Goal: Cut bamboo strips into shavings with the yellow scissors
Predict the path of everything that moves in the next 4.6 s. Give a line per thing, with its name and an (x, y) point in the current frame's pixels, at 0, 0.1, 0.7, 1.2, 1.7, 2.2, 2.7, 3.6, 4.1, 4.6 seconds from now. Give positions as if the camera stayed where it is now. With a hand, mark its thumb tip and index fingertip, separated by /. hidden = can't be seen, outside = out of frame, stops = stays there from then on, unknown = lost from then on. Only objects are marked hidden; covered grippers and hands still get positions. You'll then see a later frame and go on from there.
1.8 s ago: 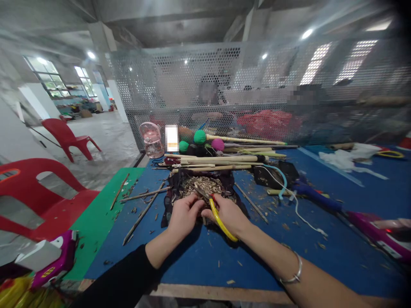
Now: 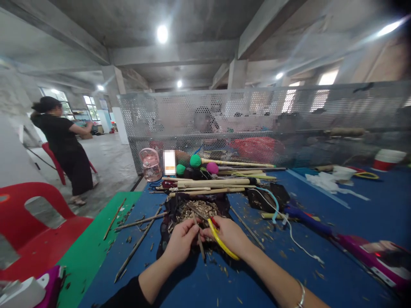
short brown bamboo strip: (200, 242) (199, 238) (200, 238) (199, 241) (200, 239) (199, 241) (202, 245) (197, 240) (196, 234) (200, 237)
left hand: (202, 224)/(204, 227) (200, 222)/(202, 230) (199, 225)/(202, 235) (203, 228)/(201, 227) (202, 226)/(198, 225) (203, 226)/(196, 228) (202, 226)/(200, 227) (198, 223)/(200, 228) (197, 218)/(200, 221) (201, 224)/(202, 231)
right hand: (205, 232)/(212, 231) (204, 237)/(210, 226) (200, 238)/(210, 230) (200, 231)/(211, 234) (202, 242)/(208, 224) (200, 236)/(209, 233) stops

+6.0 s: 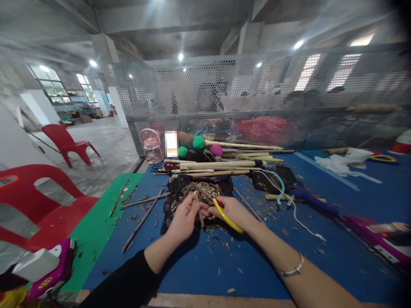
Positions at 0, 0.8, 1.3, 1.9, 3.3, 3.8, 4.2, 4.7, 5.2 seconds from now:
scissors with yellow and red handles: (218, 207) (213, 212) (216, 210) (216, 211) (222, 207) (217, 211) (217, 210) (227, 193) (225, 194)
short brown bamboo strip: (200, 214) (200, 214) (201, 212) (201, 208) (197, 204) stops
right hand: (208, 211)/(216, 211) (202, 215)/(212, 212) (205, 210)/(216, 216) (205, 213)/(215, 213) (211, 214)/(222, 221) (207, 222)/(212, 209) (207, 210)/(217, 213) (226, 201)/(213, 198) (219, 196)/(210, 202)

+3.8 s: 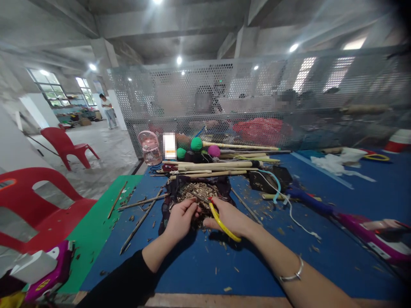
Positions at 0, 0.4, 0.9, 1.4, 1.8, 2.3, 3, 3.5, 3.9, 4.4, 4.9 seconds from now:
scissors with yellow and red handles: (214, 211) (214, 210) (222, 193) (221, 194) (223, 199) (207, 210) (209, 213) (214, 210) (214, 209) (211, 209) (208, 214)
short brown bamboo strip: (196, 207) (196, 205) (192, 204) (194, 205) (190, 201) (194, 205) (195, 207) (195, 208) (196, 206) (194, 204) (193, 204)
left hand: (199, 204)/(201, 210) (197, 202)/(200, 202) (193, 198)/(193, 200) (204, 207)/(206, 205) (193, 197)/(193, 195) (198, 202)/(201, 200) (198, 204)/(201, 208) (197, 201)/(200, 208) (201, 205)/(201, 207) (197, 201)/(198, 202) (195, 202)/(199, 204)
right hand: (204, 222)/(209, 209) (204, 209)/(214, 213) (222, 201)/(210, 198) (216, 196)/(207, 202) (209, 199)/(213, 199) (200, 216)/(206, 200) (200, 214)/(209, 208) (204, 212)/(213, 215) (205, 212)/(214, 210) (202, 216)/(208, 207) (198, 217)/(206, 207)

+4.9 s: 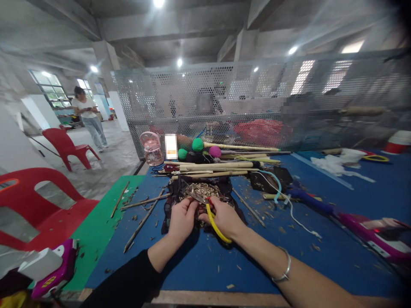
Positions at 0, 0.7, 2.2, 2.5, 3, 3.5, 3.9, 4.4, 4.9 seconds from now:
scissors with yellow and red handles: (210, 213) (216, 209) (214, 211) (216, 209) (213, 208) (211, 210) (209, 212) (213, 210) (218, 207)
right hand: (200, 216)/(207, 206) (207, 211)/(214, 212) (206, 211)/(215, 212) (206, 210)/(215, 213) (204, 211)/(213, 212) (203, 218)/(209, 204) (201, 213)/(212, 207) (205, 209)/(215, 208) (209, 209)/(218, 213)

